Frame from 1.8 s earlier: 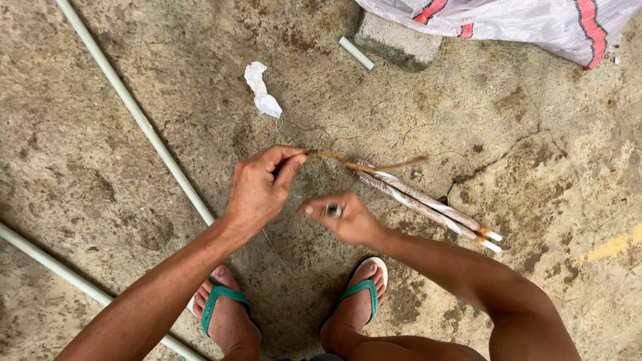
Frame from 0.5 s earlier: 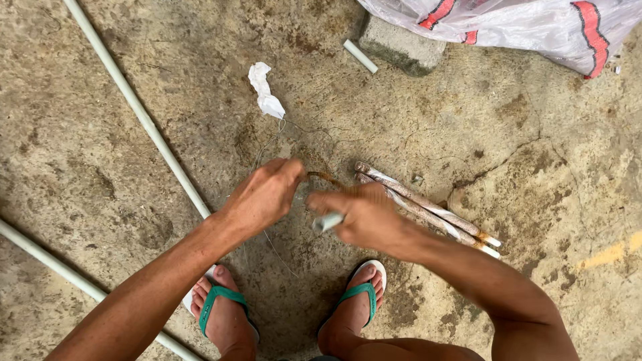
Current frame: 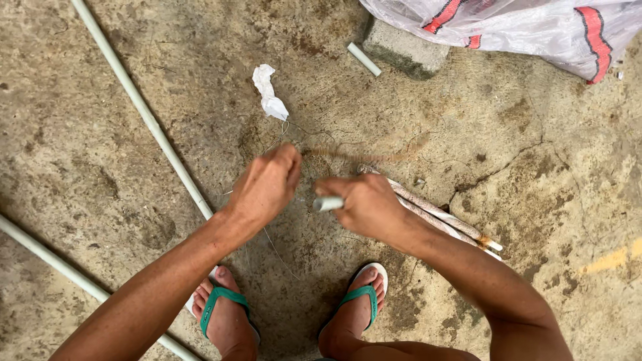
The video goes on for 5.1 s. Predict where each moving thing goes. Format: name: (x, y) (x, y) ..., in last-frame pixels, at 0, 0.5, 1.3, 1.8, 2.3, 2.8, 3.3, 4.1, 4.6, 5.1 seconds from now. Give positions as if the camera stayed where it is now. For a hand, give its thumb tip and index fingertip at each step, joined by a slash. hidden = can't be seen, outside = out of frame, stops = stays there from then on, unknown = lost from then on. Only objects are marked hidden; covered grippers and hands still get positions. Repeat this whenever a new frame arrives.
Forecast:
brown wrapped cord: (366, 158) (387, 126) (345, 220) (340, 112) (342, 206) (343, 186) (343, 167) (382, 219) (374, 168) (346, 160)
short gray pipe spool with black thread: (331, 204) (340, 191) (334, 163) (326, 209) (346, 171) (328, 220) (348, 193) (355, 169) (355, 188) (333, 232)
left hand: (276, 167)/(291, 171) (294, 169)/(298, 166) (286, 194)/(296, 189) (292, 164)/(300, 163) (312, 205)/(321, 203) (303, 186)/(310, 185) (303, 174)/(309, 167) (312, 206)/(321, 204) (311, 172)/(311, 162) (307, 182)/(312, 184)
right hand: (336, 195)/(318, 194) (308, 194)/(302, 199) (325, 177)/(339, 186) (299, 205)/(289, 201) (321, 187)/(321, 193) (346, 188)/(322, 190) (320, 194)/(309, 206) (326, 180)/(318, 184) (327, 185)/(314, 196) (346, 194)/(330, 192)

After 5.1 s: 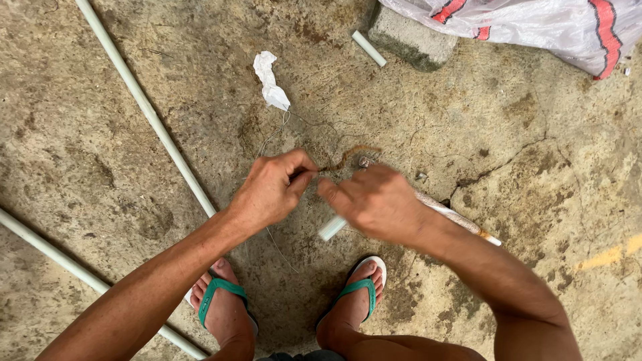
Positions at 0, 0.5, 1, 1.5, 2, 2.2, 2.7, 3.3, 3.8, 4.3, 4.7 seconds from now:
brown wrapped cord: (349, 153) (384, 226) (341, 162) (372, 226) (342, 166) (348, 228) (342, 159) (375, 224) (319, 178) (386, 185) (336, 170)
short gray pipe spool with black thread: (334, 227) (355, 172) (331, 231) (360, 154) (326, 231) (356, 198) (329, 225) (355, 155) (334, 221) (341, 176) (326, 220)
left hand: (309, 175)/(313, 177) (313, 195)/(321, 192) (302, 168)/(305, 168) (313, 196)/(314, 192) (299, 170)/(303, 173) (310, 193)/(318, 198) (293, 158)/(293, 160) (312, 183)/(313, 182) (283, 179)/(305, 181) (304, 164)/(306, 159) (295, 172)/(301, 168)
right hand: (348, 188)/(332, 186) (328, 187)/(321, 197) (340, 196)/(316, 186) (328, 159)/(328, 164) (335, 205)/(307, 192) (354, 168)/(336, 171) (300, 212)/(291, 206) (320, 159)/(314, 160) (352, 189)/(321, 188) (301, 175)/(295, 184) (343, 204)/(315, 193)

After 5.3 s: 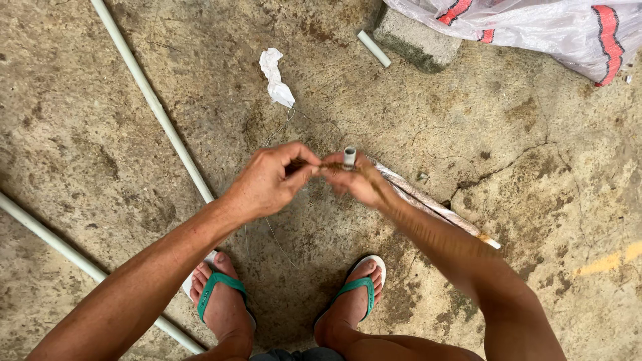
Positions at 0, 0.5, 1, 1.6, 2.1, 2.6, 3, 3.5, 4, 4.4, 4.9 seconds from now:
brown wrapped cord: (386, 201) (376, 157) (367, 114) (328, 195) (342, 168) (356, 138) (356, 153) (370, 257) (395, 121) (401, 141) (326, 86)
short gray pipe spool with black thread: (349, 158) (334, 204) (342, 174) (345, 185) (345, 182) (331, 214) (334, 220) (351, 195) (361, 158) (365, 149) (371, 170)
left hand: (310, 171)/(312, 171) (289, 177)/(307, 177) (308, 160)/(309, 158) (293, 190)/(315, 189) (305, 191)/(314, 191) (306, 166)/(307, 165) (308, 186)/(313, 185) (310, 217)/(321, 214) (306, 170)/(310, 160) (320, 184)/(332, 167) (304, 156)/(299, 123)
right hand: (317, 162)/(305, 166) (349, 185)/(331, 185) (302, 172)/(294, 180) (347, 176)/(331, 175) (309, 196)/(304, 207) (314, 200)/(308, 185) (339, 189)/(326, 183) (324, 218)/(323, 222) (323, 158)/(316, 153) (329, 152)/(328, 145) (359, 151)/(347, 165)

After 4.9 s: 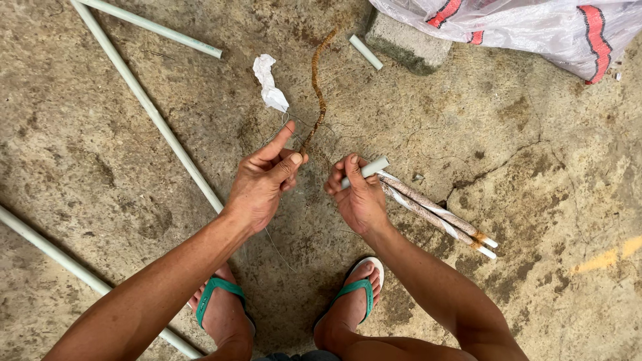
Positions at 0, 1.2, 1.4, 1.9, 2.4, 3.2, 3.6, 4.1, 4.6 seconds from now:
brown wrapped cord: (318, 90) (311, 84) (324, 86) (310, 70) (304, 95) (297, 91) (318, 111) (345, 117) (332, 114)
short gray pipe spool with black thread: (365, 171) (341, 143) (327, 144) (305, 146) (323, 161) (348, 162) (340, 168) (308, 208) (311, 195)
left hand: (298, 160)/(293, 126) (301, 171)/(309, 138) (299, 174)/(311, 142) (295, 169)/(295, 127) (285, 152)/(263, 112) (279, 145)/(279, 130) (287, 156)/(298, 140) (297, 156)/(299, 153) (290, 153)/(293, 147)
right hand: (353, 153)/(341, 167) (326, 148)/(330, 133) (318, 150)/(323, 125) (299, 176)/(319, 126) (320, 181)/(316, 160) (321, 170)/(320, 160) (316, 168)/(328, 183) (293, 196)/(299, 208) (288, 189)/(304, 207)

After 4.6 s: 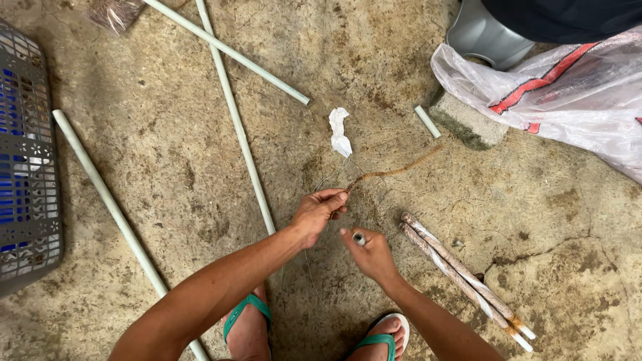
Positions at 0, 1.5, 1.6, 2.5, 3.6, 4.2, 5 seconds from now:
brown wrapped cord: (393, 171) (382, 161) (383, 164) (388, 210) stops
short gray pipe spool with black thread: (359, 240) hidden hidden (371, 221) (379, 234) (370, 241) (356, 253)
thin white looped line: (324, 180) (324, 180) (324, 180) (324, 180) (324, 180) (321, 185) (375, 198)
left hand: (348, 197)/(349, 192) (326, 205)/(325, 197) (319, 200)/(314, 191) (350, 202)/(338, 205) (345, 204)/(339, 202) (310, 190)/(311, 190) (350, 203)/(352, 204)
right hand: (339, 229)/(349, 249) (349, 193)/(348, 200) (349, 196)/(349, 203) (361, 218)/(363, 202) (362, 228)/(365, 222) (350, 221)/(349, 210) (412, 169)/(402, 166)

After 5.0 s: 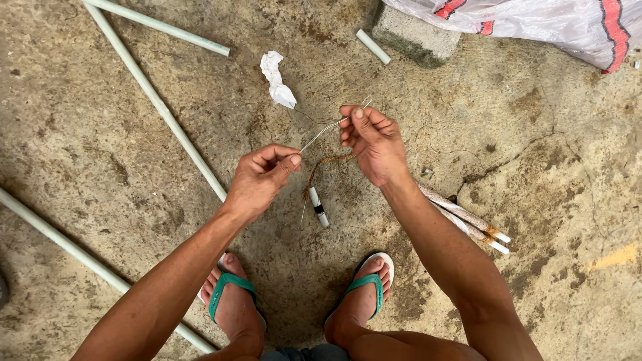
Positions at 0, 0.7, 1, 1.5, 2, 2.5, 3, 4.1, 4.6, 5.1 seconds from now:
thin white looped line: (306, 146) (329, 129) (308, 159) (297, 138) (287, 115) (240, 78) (254, 83) (233, 169) (267, 165) (263, 150)
left hand: (298, 157)/(302, 157) (299, 168)/(306, 167) (302, 165)/(309, 163) (300, 164)/(305, 159) (272, 148)/(278, 141) (238, 143)/(243, 147) (241, 164)/(249, 161) (220, 96)/(237, 107) (268, 116)/(280, 121) (242, 121)/(246, 123)
right hand: (352, 103)/(340, 103) (416, 78)/(410, 66) (315, 147)/(307, 133) (298, 175)/(292, 151) (301, 190)/(298, 181) (371, 134)/(368, 133) (407, 134)/(402, 129) (309, 232)/(300, 224) (300, 215)/(289, 207) (377, 168)/(378, 168)

